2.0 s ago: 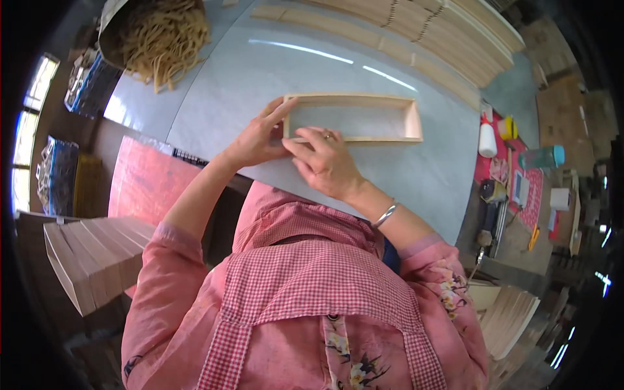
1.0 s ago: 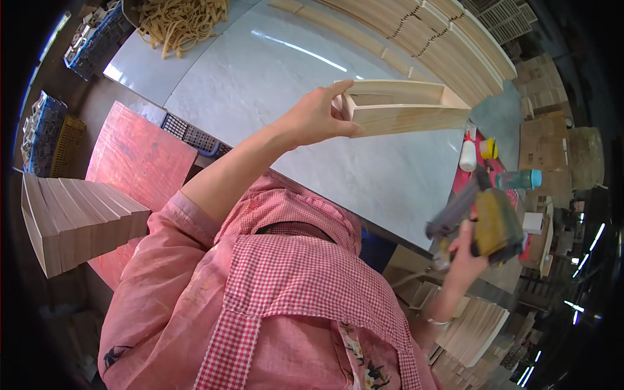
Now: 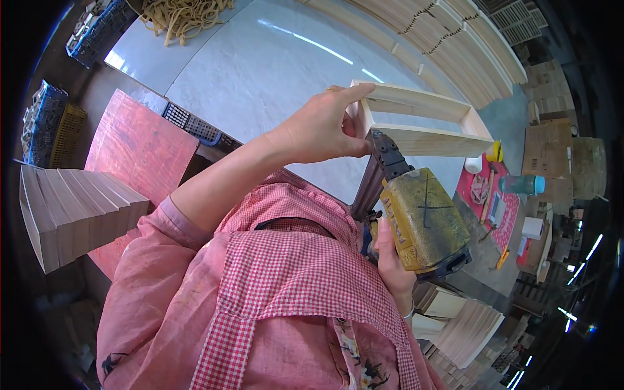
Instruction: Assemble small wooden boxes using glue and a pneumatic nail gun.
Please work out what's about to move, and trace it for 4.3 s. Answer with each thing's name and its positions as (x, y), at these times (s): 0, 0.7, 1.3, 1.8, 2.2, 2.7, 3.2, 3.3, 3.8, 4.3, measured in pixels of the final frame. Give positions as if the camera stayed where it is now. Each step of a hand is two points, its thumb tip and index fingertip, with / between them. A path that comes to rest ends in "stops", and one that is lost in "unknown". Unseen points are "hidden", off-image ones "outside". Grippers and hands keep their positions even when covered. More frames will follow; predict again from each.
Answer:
rectangular wooden box frame: (419, 120) (413, 119) (414, 108) (411, 106) (392, 104) (384, 107) (352, 101) (345, 101) (271, 18) (227, 24)
yellow pneumatic nail gun: (416, 210) (418, 210) (401, 206) (400, 205) (457, 205) (467, 233) (466, 228) stops
pink wiping cloth: (479, 189) (479, 189) (479, 189) (479, 189) (479, 189) (479, 189) (479, 189) (468, 178) (375, 99) (359, 111)
left hand: (365, 149)/(365, 93) (362, 144)/(358, 93) (366, 129)/(360, 91) (365, 130)/(357, 90) (351, 113)/(338, 90) (329, 113)/(331, 85) (298, 117)/(321, 84) (311, 124)/(326, 104) (238, 58)/(236, 39) (201, 69)/(199, 54)
right hand: (377, 226)/(383, 216) (374, 230)/(383, 209) (371, 225)/(375, 218) (369, 227)/(377, 214) (446, 218)/(441, 223) (458, 244)/(472, 237) (477, 190)/(484, 186) (476, 188)/(480, 185) (349, 121)/(346, 110) (350, 119)/(354, 108)

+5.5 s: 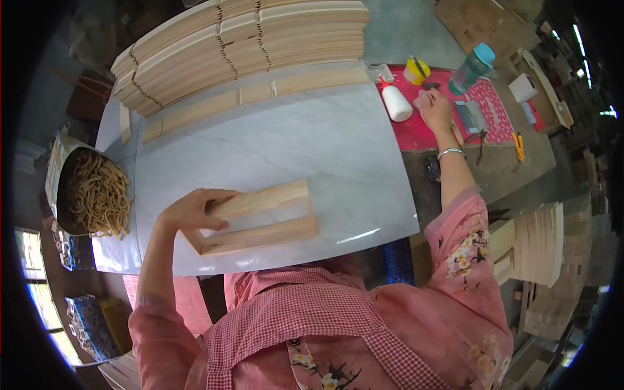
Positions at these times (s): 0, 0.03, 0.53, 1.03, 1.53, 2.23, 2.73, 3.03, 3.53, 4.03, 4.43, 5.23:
rectangular wooden box frame: (253, 218) (253, 216) (255, 201) (255, 182) stops
white glue bottle with red nozzle: (395, 101) (395, 101) (396, 93) (295, 159) (218, 220) (207, 206) (205, 188) (221, 185) (251, 178) (286, 172) (325, 166) (348, 205)
pink wiping cloth: (424, 100) (423, 101) (426, 114) stops
left hand: (221, 219)/(231, 189) (222, 216)/(234, 190) (250, 216)/(244, 190) (272, 218)/(272, 198) (286, 241)/(276, 221) (285, 242)/(275, 225) (283, 242)/(274, 225) (282, 242)/(273, 227) (279, 242)/(272, 228) stops
right hand: (428, 95)/(431, 94) (425, 95)/(429, 94) (396, 100)/(414, 91) (323, 153)/(338, 129) (244, 211)/(250, 179) (234, 201)/(236, 168) (230, 186)/(234, 155) (247, 183)/(254, 151) (278, 176)/(292, 144) (308, 169)/(326, 140) (345, 164)/(367, 137) (371, 200)/(392, 172)

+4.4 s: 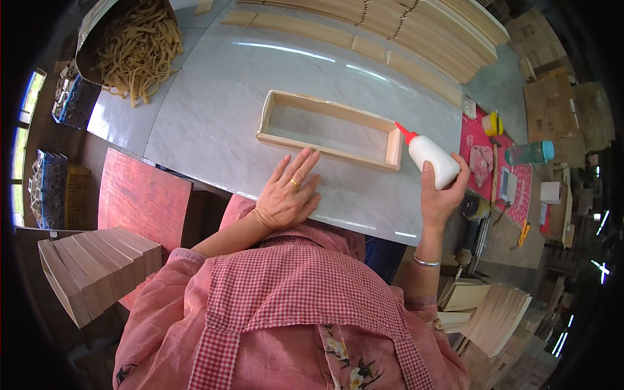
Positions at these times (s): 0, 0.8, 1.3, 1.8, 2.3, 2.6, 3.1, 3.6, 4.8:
white glue bottle with red nozzle: (430, 159) (434, 199) (343, 156) (348, 158) (381, 177) (401, 188) (427, 204) (418, 200) (393, 210)
left hand: (316, 197)/(316, 179) (316, 194)/(317, 178) (322, 195)/(320, 174) (322, 196)/(320, 173) (320, 194)/(319, 174) (319, 194)/(319, 173) (317, 195)/(317, 173) (325, 203)/(329, 184) (401, 224)/(398, 194)
right hand: (425, 165)/(453, 155) (430, 206)/(456, 194) (331, 171)/(357, 146) (328, 171)/(355, 146) (369, 188)/(397, 169) (392, 197)/(420, 183) (423, 211)/(447, 201) (423, 211)/(442, 204) (482, 165)/(489, 160)

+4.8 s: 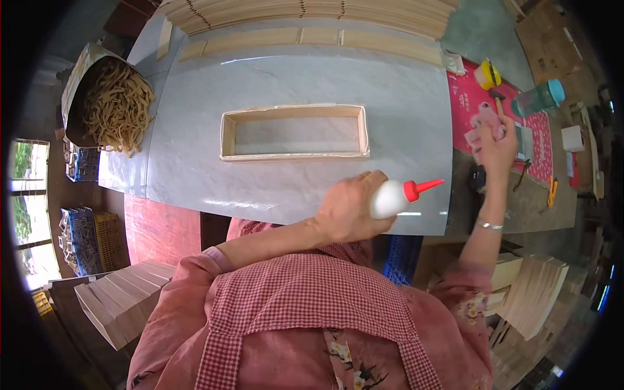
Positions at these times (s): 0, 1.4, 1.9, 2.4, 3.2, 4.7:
white glue bottle with red nozzle: (395, 197) (467, 101) stops
thin wooden base panel: hidden hidden (487, 303) (528, 297) (276, 142) (278, 155)
left hand: (389, 216)/(381, 184) (270, 164)/(289, 142) (267, 175)/(288, 145) (290, 189)/(294, 152) (205, 160)/(211, 151) (223, 172)/(221, 166)
right hand: (482, 128)/(490, 120) (510, 267)/(514, 275) (476, 291)/(473, 306) (498, 294)/(509, 301) (335, 183)/(324, 127) (332, 185)/(325, 138)

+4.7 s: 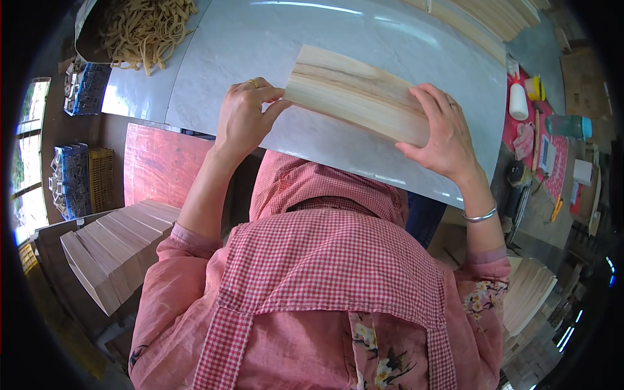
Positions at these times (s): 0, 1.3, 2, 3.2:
rectangular wooden box frame: (353, 109) (370, 106) (377, 99) (377, 101)
yellow pneumatic nail gun: (515, 190) (515, 190) (515, 190) (502, 164)
thin wooden base panel: (359, 96) (380, 94) (386, 90) (379, 88)
left hand: (284, 101)/(281, 94) (286, 103)/(282, 98) (296, 107)/(289, 97) (436, 120)/(435, 92)
right hand: (404, 141)/(412, 93) (446, 144)/(449, 149) (452, 142)/(461, 137) (493, 175)/(497, 176)

